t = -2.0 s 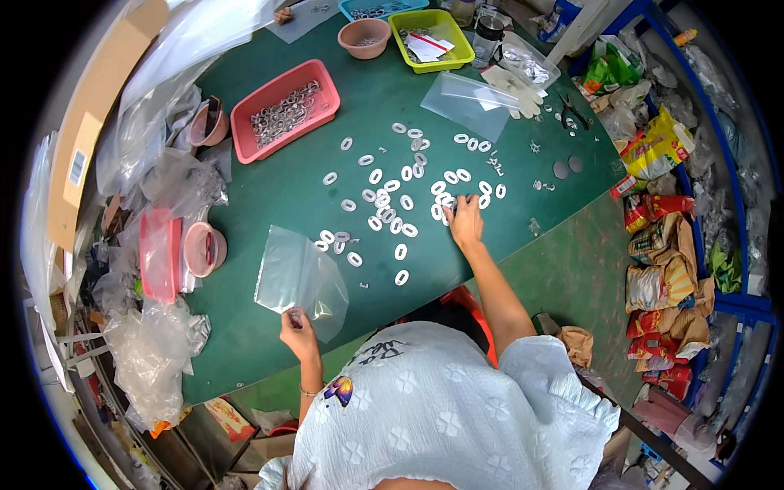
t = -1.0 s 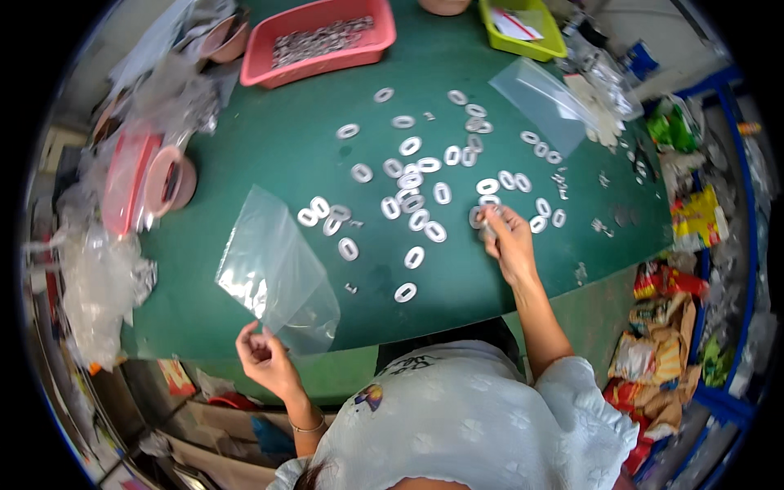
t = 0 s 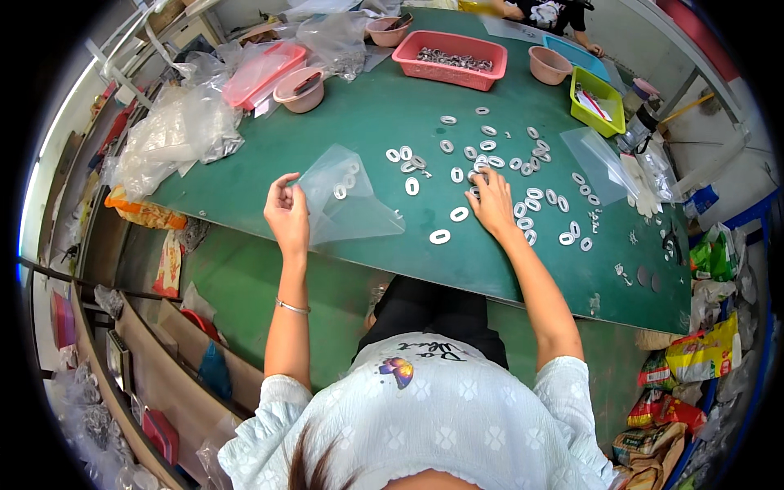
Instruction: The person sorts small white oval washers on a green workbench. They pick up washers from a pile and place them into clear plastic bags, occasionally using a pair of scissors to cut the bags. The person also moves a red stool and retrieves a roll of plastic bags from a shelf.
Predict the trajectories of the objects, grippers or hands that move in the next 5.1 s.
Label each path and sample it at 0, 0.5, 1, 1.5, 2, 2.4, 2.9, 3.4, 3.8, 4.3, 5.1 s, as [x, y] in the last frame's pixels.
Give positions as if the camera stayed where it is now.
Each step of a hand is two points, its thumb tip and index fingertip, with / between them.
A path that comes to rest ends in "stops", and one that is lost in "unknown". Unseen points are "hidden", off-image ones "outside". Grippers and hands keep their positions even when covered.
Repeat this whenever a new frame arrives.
clear plastic bag: [343, 198] [341, 207] [349, 216] stops
left hand: [298, 185]/[297, 176] [325, 217]/[321, 204] [438, 252]/[444, 234] [456, 240]/[457, 222] [482, 246]/[500, 249] [493, 251]/[504, 251] [498, 246]/[507, 243] [489, 244]/[495, 243] [484, 239]/[490, 234] [475, 220]/[494, 221] [481, 229]/[500, 233]
right hand: [469, 197]/[473, 174] [481, 194]/[477, 185] [503, 213]/[502, 207] [493, 228]/[515, 221] [485, 267]/[494, 256] [521, 237]/[532, 231] [516, 232]/[527, 219] [514, 175]/[519, 156] [516, 182]/[516, 170] [522, 207]/[529, 189] [517, 239]/[525, 225]

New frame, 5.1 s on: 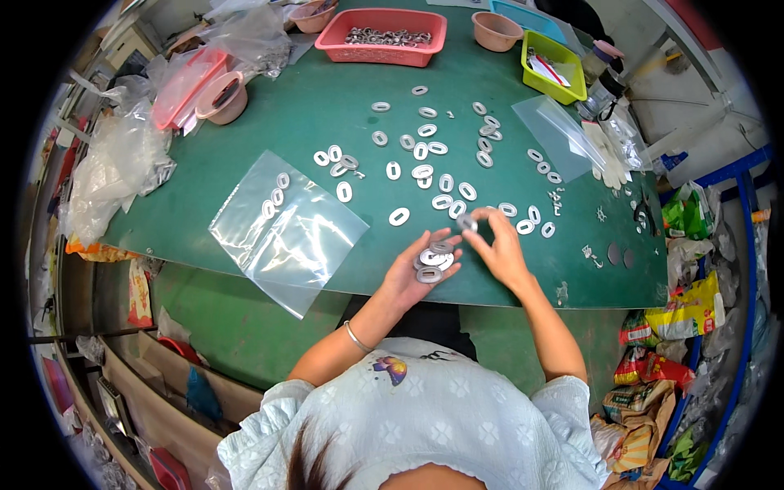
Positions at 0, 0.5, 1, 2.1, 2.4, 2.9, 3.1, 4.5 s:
clear plastic bag: [288, 233] [288, 233] [270, 230] [264, 215] [261, 226] [269, 238] stops
handful of white oval washers: [432, 261] [384, 306] [352, 306] [261, 217] [255, 194] stops
handful of white oval washers: hidden hidden hidden hidden [425, 169] [445, 227] [449, 237] [449, 237]
left hand: [424, 231]/[447, 231] [377, 284]/[388, 275] [338, 288]/[349, 275] [228, 213]/[233, 207] [257, 227]/[250, 218] [339, 286]/[304, 268] [410, 246]/[404, 212] [465, 298]/[483, 304]
right hand: [467, 237]/[475, 219] [382, 247]/[365, 228] [344, 230]/[337, 224] [321, 229]/[323, 225] [408, 189]/[410, 168] [432, 251]/[432, 221] [513, 218]/[533, 196] [468, 316]/[473, 295]

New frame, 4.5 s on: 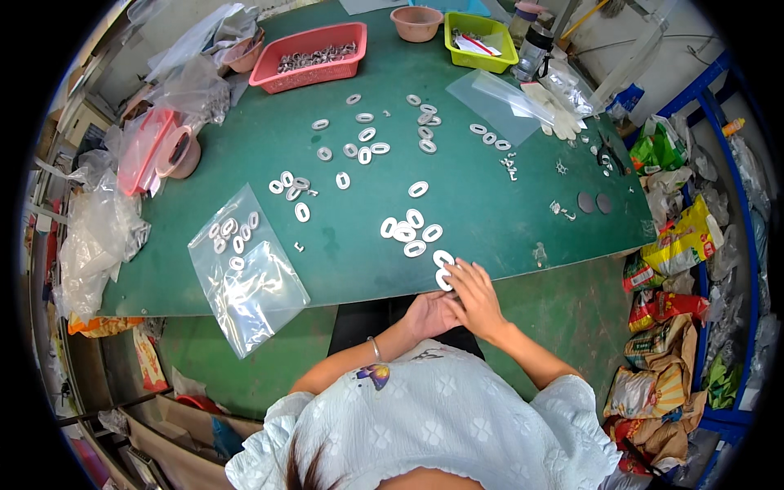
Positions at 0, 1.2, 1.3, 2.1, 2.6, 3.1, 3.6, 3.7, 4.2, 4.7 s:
handful of white oval washers: [410, 232] [423, 290] [423, 297] [375, 336] [304, 361] [265, 325] [260, 310] [241, 284] [215, 244] hidden
left hand: [444, 284]/[464, 285] [416, 279]/[441, 282] [416, 280]/[438, 282] [384, 318]/[396, 312] [300, 344]/[308, 329] [257, 314]/[261, 297] [253, 300]/[255, 284] [229, 278]/[232, 264] [217, 282]/[213, 267] [304, 340]/[310, 329]
right hand: [450, 300]/[449, 278] [429, 309]/[420, 287] [429, 319]/[420, 300] [358, 308]/[347, 289] [299, 303]/[295, 299] [288, 291]/[285, 290] [289, 282]/[287, 280] [292, 280]/[290, 278] [319, 265]/[316, 251] [415, 112]/[415, 94]

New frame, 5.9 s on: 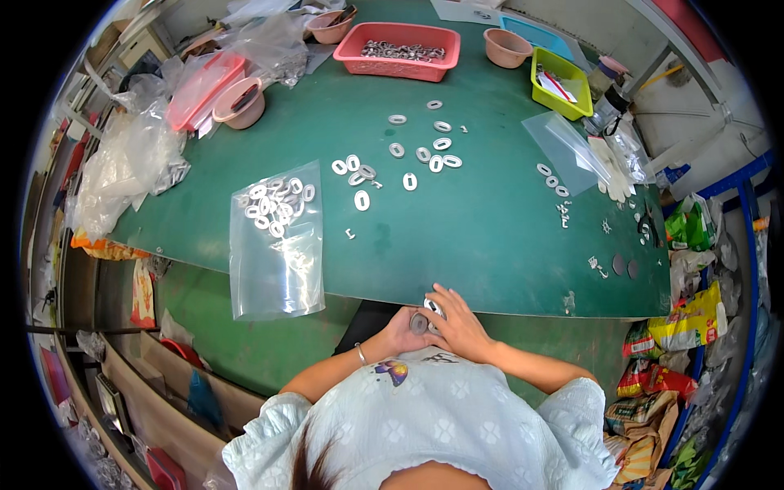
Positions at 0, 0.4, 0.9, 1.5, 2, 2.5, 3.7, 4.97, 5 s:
handful of white oval washers: [426, 318] [398, 330] [293, 343] [304, 348] [296, 312] [265, 204] hidden hidden hidden
left hand: [424, 302]/[444, 303] [397, 313]/[412, 314] [285, 328]/[295, 313] [298, 335]/[305, 319] [289, 298]/[300, 280] [242, 215]/[249, 202] [412, 184]/[412, 162] [429, 299]/[455, 311] [428, 294]/[457, 308]
right hand: [427, 337]/[423, 311] [418, 333]/[410, 317] [319, 295]/[313, 289] [335, 301]/[325, 293] [326, 282]/[318, 276] [358, 248]/[352, 230] [397, 135]/[393, 120] [448, 288]/[442, 262] [448, 294]/[441, 268]

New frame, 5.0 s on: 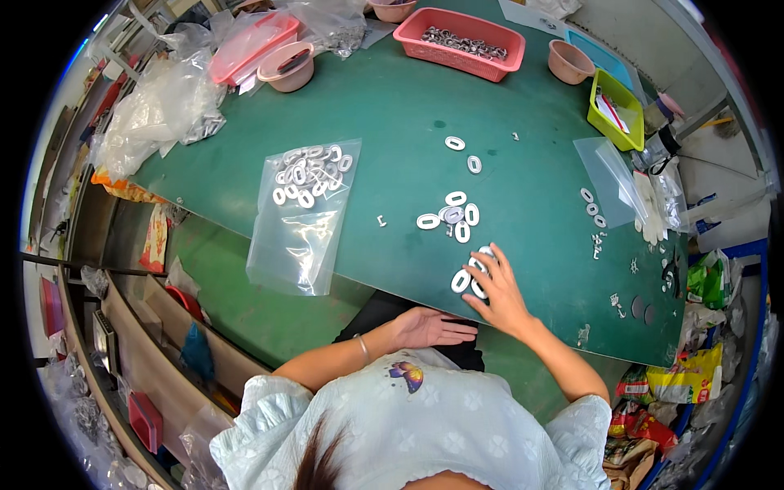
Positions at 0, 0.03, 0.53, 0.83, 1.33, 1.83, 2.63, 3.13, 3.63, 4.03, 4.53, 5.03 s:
handful of white oval washers: [474, 272] [471, 278] [437, 328] [441, 331] [446, 328] [449, 334] [427, 358] [429, 359] [417, 352] [422, 358] [415, 335] [414, 340]
small metal clip: hidden hidden hidden hidden [460, 237] [460, 237] [464, 280] [465, 308] [421, 311] hidden hidden hidden
small metal clip: [516, 136] [516, 136] [516, 136] [516, 136] [516, 136] [516, 136] [516, 136] [516, 136] [516, 136] [516, 136] [523, 130] [444, 174]
left hand: [447, 303]/[471, 319] [448, 297]/[474, 316] [447, 305]/[462, 313] [452, 312]/[468, 324] [457, 303]/[477, 319] [453, 315]/[471, 328] [442, 355]/[450, 357] [443, 351]/[452, 359] [434, 342]/[439, 342] [430, 372]/[433, 369] [422, 328]/[429, 330] [422, 328]/[436, 336]
right hand: [470, 296]/[469, 268] [468, 302]/[467, 274] [452, 346]/[439, 333] [452, 233]/[439, 206] [483, 288]/[486, 267] [461, 308]/[460, 291] [470, 281]/[461, 275] [471, 312]/[459, 294] [425, 293]/[421, 290] [477, 271]/[463, 274] [514, 134]/[526, 133] [451, 156]/[449, 165]

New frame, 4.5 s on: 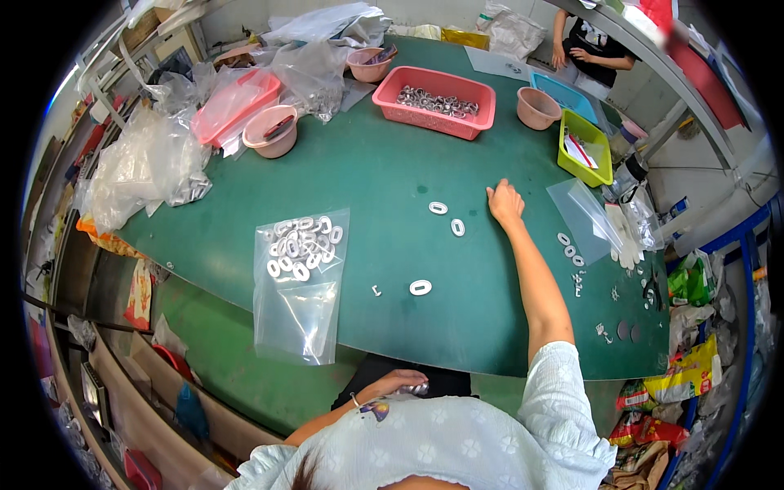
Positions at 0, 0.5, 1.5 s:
small metal clip: [500, 184] [432, 240] hidden
small metal clip: [376, 290] [376, 290] [429, 263]
right hand: [492, 188]/[503, 186] [438, 222]/[436, 230] [424, 249]/[416, 247]

